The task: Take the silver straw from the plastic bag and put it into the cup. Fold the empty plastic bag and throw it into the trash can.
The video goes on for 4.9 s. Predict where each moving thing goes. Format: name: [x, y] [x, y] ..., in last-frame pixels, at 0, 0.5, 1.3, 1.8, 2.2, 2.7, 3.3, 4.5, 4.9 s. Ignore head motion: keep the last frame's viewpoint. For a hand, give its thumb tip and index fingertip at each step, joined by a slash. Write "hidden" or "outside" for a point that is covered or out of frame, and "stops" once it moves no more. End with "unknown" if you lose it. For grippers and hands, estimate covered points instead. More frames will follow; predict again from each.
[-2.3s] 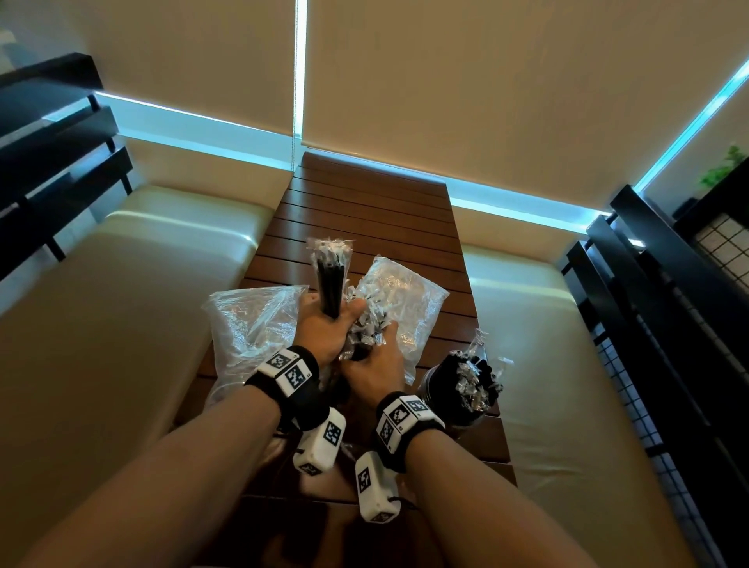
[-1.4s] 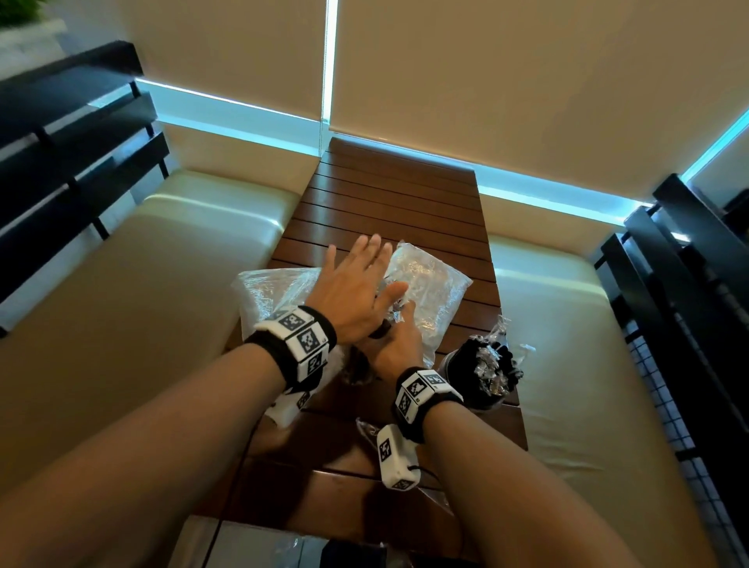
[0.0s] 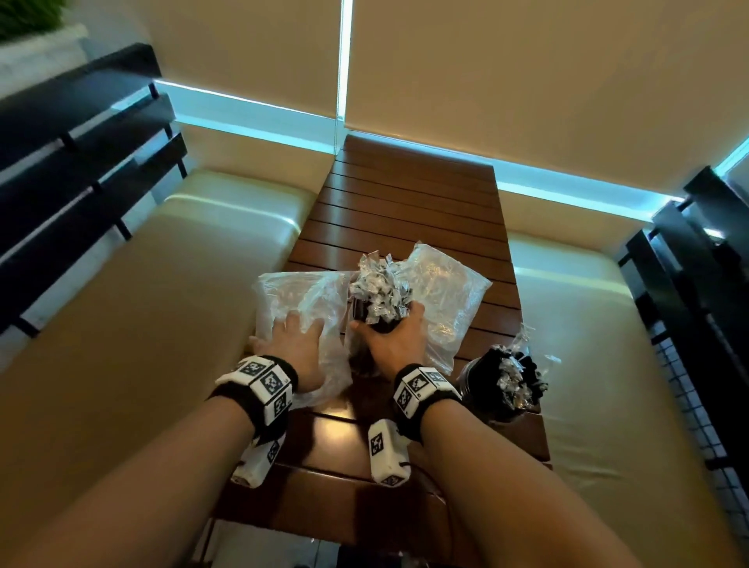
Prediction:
clear plastic zip bag: [441, 302] [437, 302] [422, 200] [133, 270] [228, 401] [196, 307] [226, 382] [245, 380] [248, 323]
left hand: [320, 373]/[320, 322] [291, 396]/[304, 354] [302, 406]/[305, 372] [86, 264]/[113, 278] [199, 378]/[188, 379] [149, 261]/[161, 228] [223, 453]/[252, 416] [224, 502]/[239, 472] [232, 367]/[238, 350]
right hand: [352, 320]/[401, 305] [383, 375]/[391, 352] [455, 203]/[469, 169] [263, 281]/[255, 297] [286, 492]/[299, 487] [226, 215]/[188, 112] [295, 436]/[284, 426] [267, 462]/[289, 433] [297, 363]/[286, 349]

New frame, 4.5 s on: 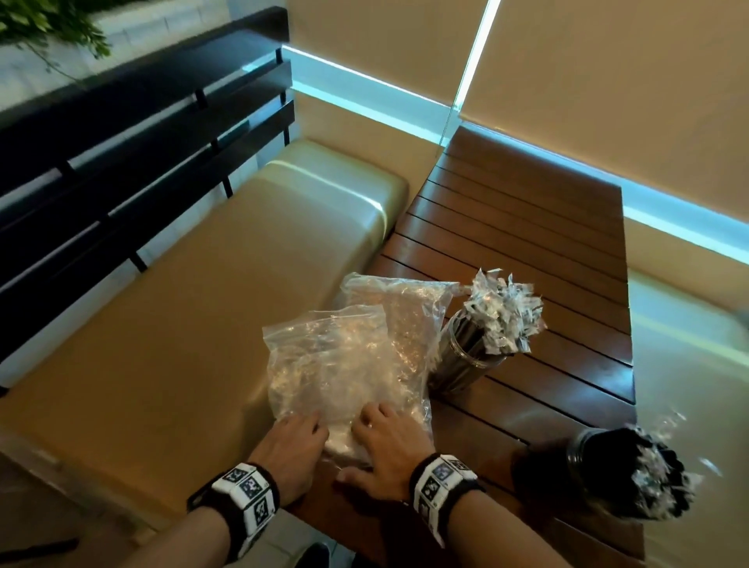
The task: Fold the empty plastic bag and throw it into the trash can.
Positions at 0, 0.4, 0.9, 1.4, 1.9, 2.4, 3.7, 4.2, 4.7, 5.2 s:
clear plastic zip bag: [334, 377] [360, 331] [396, 331] [399, 365] [398, 362] [401, 365] [384, 370] [392, 374] [409, 335] [410, 333]
left hand: [290, 490]/[309, 465] [331, 368]/[339, 350] [379, 412]/[399, 381] [354, 396]/[365, 383] [351, 427]/[361, 407] [354, 391]/[378, 374] [364, 369]/[375, 361] [358, 395]/[384, 353] [384, 336]/[400, 324] [412, 350]/[422, 316]
right hand: [341, 468]/[361, 439] [394, 379]/[387, 362] [430, 407]/[425, 393] [428, 416]/[424, 398] [410, 449]/[417, 430] [424, 409]/[414, 385] [397, 402]/[410, 400] [412, 381]/[413, 377] [402, 341]/[419, 328] [391, 343]/[413, 309]

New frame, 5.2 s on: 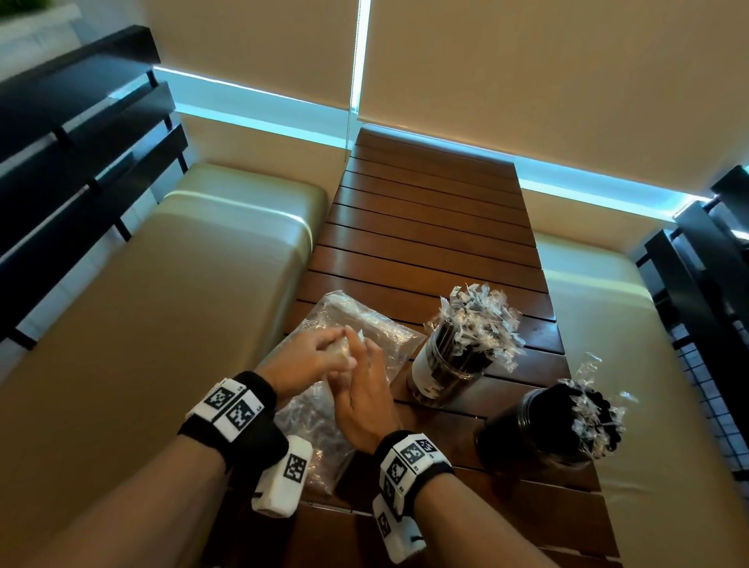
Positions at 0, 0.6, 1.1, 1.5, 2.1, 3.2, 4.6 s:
clear plastic zip bag: [348, 349] [349, 377] [339, 397] [359, 367] [359, 327] [376, 448] [387, 466]
crinkled clear plastic bag: [318, 401] [322, 389] [308, 414] [299, 361] [333, 280] [346, 377] [332, 391]
left hand: [351, 367]/[357, 328] [302, 384]/[302, 382] [274, 399]/[275, 377] [253, 360]/[259, 366] [318, 305]/[263, 223] [312, 472]/[318, 444] [302, 477]/[305, 448]
right hand: [330, 365]/[346, 324] [335, 386]/[357, 369] [330, 412]/[340, 380] [340, 371]/[368, 329] [372, 341]/[365, 316] [375, 430]/[382, 405] [390, 423]/[400, 409]

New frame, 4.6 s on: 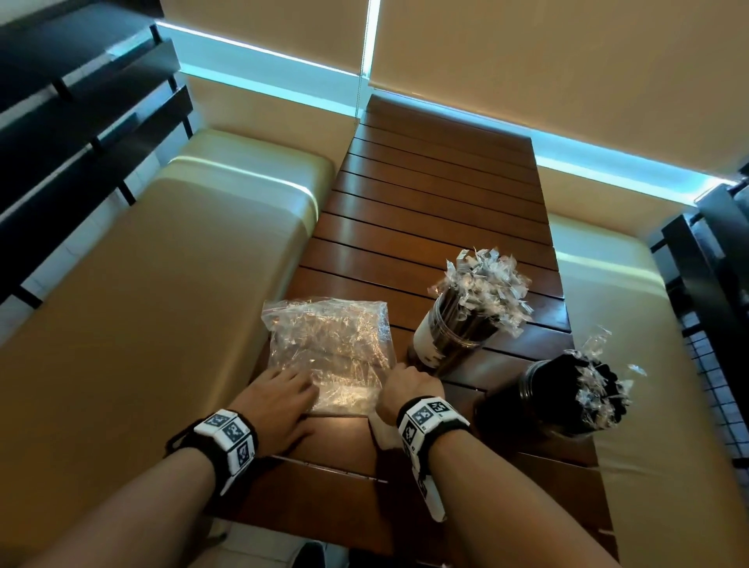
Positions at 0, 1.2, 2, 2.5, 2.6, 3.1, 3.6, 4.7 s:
clear plastic zip bag: [384, 431] hidden hidden [375, 433] [375, 435] [370, 356] [367, 338] [372, 337]
crinkled clear plastic bag: [331, 354] [329, 349] [328, 363] [341, 387] [338, 387] [342, 309] [321, 259] [356, 278]
left hand: [299, 437]/[303, 409] [292, 375]/[314, 356] [303, 386]/[326, 371] [311, 402]/[322, 364] [301, 405]/[319, 356] [335, 300]/[348, 291] [312, 230]/[311, 227] [371, 286]/[378, 271]
right hand: [389, 390]/[399, 377] [365, 402]/[372, 377] [352, 398]/[358, 378] [364, 401]/[374, 388] [358, 399]/[363, 404] [348, 292]/[350, 305] [382, 278]/[383, 301] [344, 306]/[374, 257]

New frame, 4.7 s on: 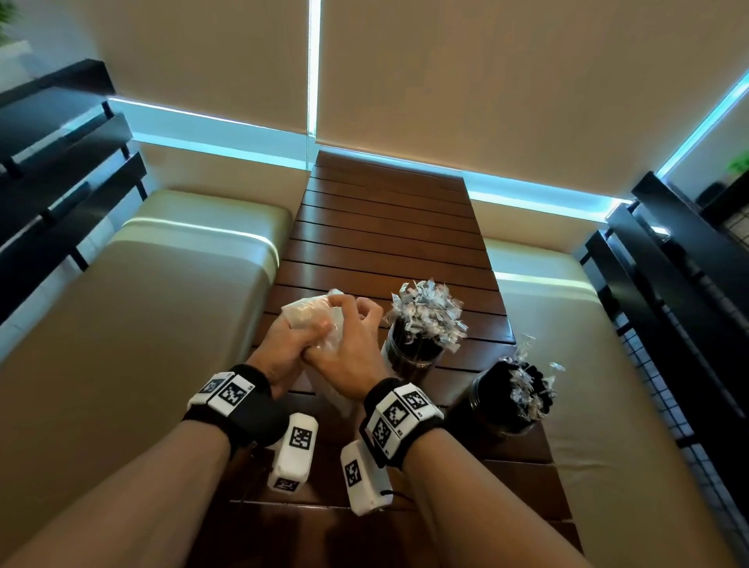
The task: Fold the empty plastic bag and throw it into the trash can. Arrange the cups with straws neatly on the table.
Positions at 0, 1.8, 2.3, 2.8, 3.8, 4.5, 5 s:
clear cup full of silver-tipped straws: [417, 338] [417, 338] [417, 338] [417, 338] [418, 343] [409, 336] [390, 328]
clear cup of black straws: [501, 399] [501, 399] [501, 399] [501, 399] [485, 396] [473, 398] [473, 398]
thin clear plastic wrapper: hidden [426, 487] [426, 487] [426, 487] [426, 487] outside hidden

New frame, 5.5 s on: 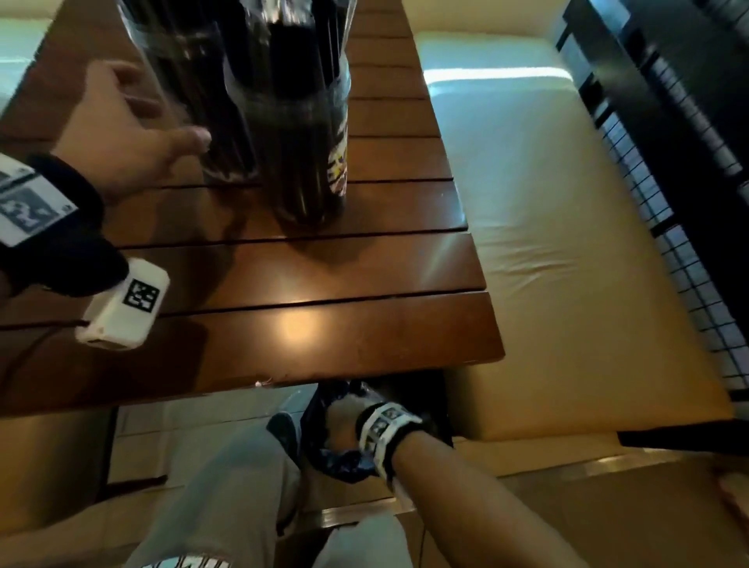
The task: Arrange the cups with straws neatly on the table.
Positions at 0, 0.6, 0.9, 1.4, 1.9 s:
clear cup full of silver-tipped straws: [193, 76] [196, 48] [201, 38] [162, 36] [157, 0]
clear cup of black straws: [293, 105] [297, 97] [297, 86] [298, 51] [270, 17]
left hand: [206, 131]/[142, 76] outside outside outside outside
right hand: [331, 444]/[338, 431] outside [215, 66]/outside outside outside

